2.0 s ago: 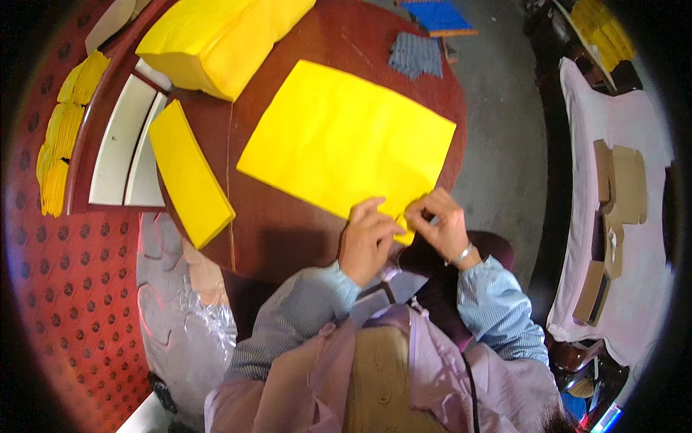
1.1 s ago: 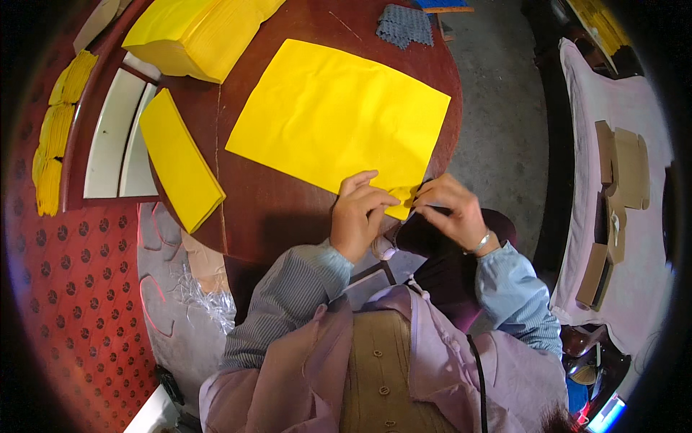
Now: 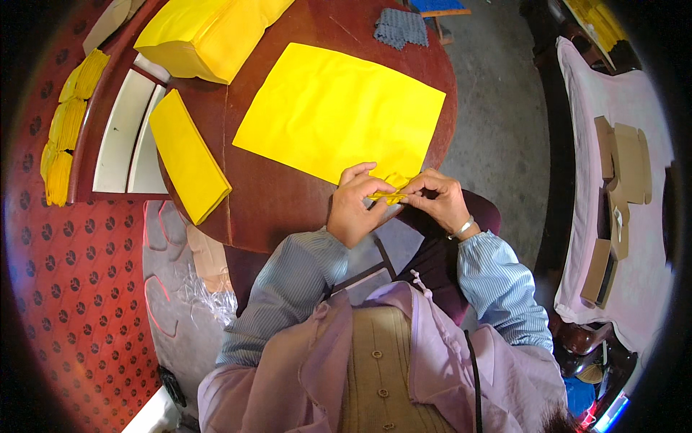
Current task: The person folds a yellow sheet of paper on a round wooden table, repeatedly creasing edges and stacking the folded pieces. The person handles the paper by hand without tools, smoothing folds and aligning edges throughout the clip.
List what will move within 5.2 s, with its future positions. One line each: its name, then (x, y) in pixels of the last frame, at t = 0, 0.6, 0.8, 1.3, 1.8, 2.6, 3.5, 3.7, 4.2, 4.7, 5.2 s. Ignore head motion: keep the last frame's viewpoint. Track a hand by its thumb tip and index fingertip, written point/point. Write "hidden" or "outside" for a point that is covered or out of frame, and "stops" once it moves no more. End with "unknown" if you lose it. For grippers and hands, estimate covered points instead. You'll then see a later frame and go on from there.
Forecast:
left hand: (385, 198)/(388, 191) (381, 189)/(378, 181) (378, 188)/(379, 183) (384, 192)/(386, 186) (381, 190)/(387, 187) (382, 189)/(386, 187) (383, 190)/(383, 185) (382, 191)/(386, 190) stops

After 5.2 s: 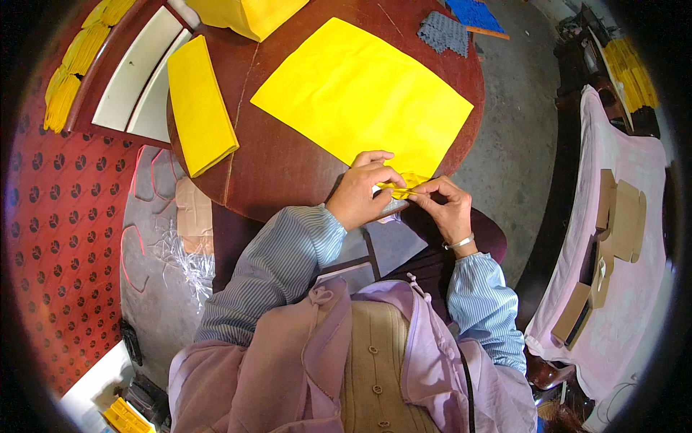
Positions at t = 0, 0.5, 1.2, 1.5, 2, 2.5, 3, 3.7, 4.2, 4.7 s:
right hand: (413, 196)/(419, 191) (413, 196)/(418, 190) (412, 196)/(419, 190) (413, 200)/(420, 190) (413, 200)/(416, 188) (410, 199)/(416, 191) (410, 200)/(417, 192) (410, 185)/(421, 178) (430, 47)/(437, 36) (417, 208)/(414, 191)

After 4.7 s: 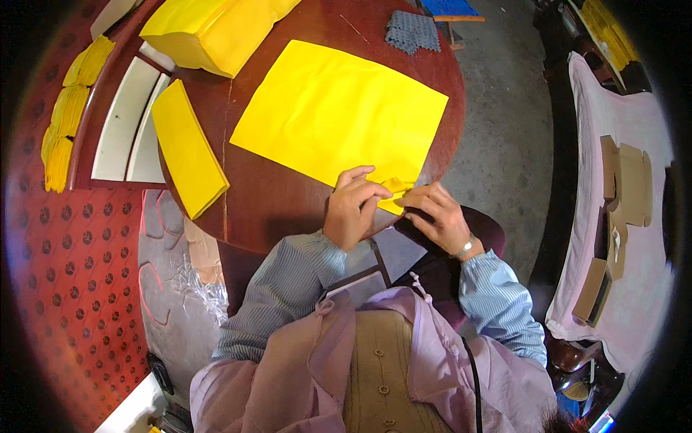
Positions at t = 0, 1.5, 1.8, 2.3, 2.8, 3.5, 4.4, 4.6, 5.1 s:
right hand: (411, 217)/(405, 201) (404, 207)/(406, 197) stops

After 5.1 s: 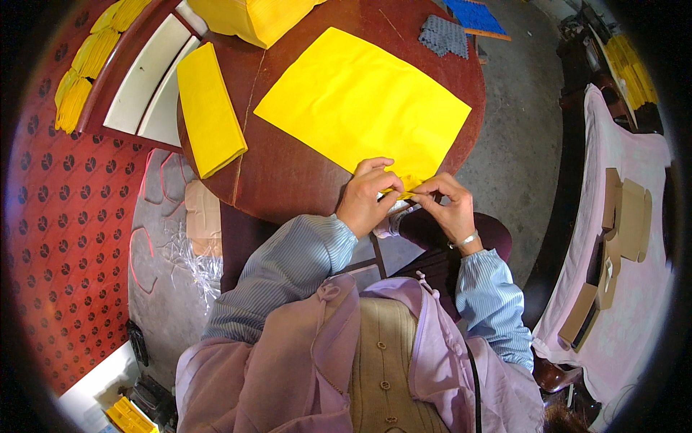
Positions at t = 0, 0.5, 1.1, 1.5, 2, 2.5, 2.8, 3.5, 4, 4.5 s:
large yellow paper sheets: (362, 105) (363, 104) (371, 114) (371, 119) stops
left hand: (395, 195)/(396, 189) (392, 189)/(393, 181) (416, 196)/(427, 175) (333, 139)/(339, 132) (290, 111)/(291, 99) (290, 130)/(285, 98) (292, 120)/(279, 99) (288, 120)/(269, 91) (292, 122)/(278, 88) (302, 113)/(303, 98)
right hand: (416, 197)/(422, 189) (410, 198)/(410, 169) (437, 195)/(437, 183) (443, 191)/(444, 178) (453, 143)/(457, 141) (436, 175)/(470, 128) (442, 160)/(470, 128) stops

